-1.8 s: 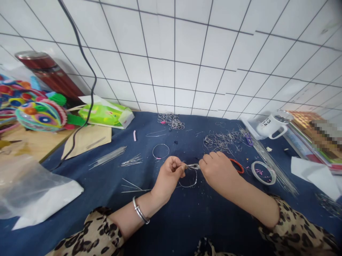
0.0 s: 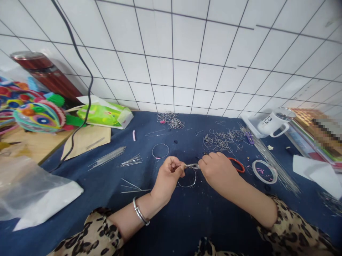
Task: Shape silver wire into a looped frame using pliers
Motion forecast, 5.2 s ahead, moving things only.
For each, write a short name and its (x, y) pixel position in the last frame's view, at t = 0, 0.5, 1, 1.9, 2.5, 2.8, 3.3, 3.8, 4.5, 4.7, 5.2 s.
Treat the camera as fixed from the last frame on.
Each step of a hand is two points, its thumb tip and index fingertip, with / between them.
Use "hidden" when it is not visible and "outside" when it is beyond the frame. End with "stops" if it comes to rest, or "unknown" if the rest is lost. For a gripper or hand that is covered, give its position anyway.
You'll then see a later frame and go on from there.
small metal pliers: (194, 166) (203, 160) (201, 163) (200, 166) (199, 165) (198, 165) (197, 166) stops
right hand: (205, 166)/(205, 170) (208, 162)/(210, 162) (209, 164)/(211, 165) (207, 168)/(210, 169) (207, 166)/(208, 167) (208, 165)/(208, 167) (208, 166)/(207, 168) stops

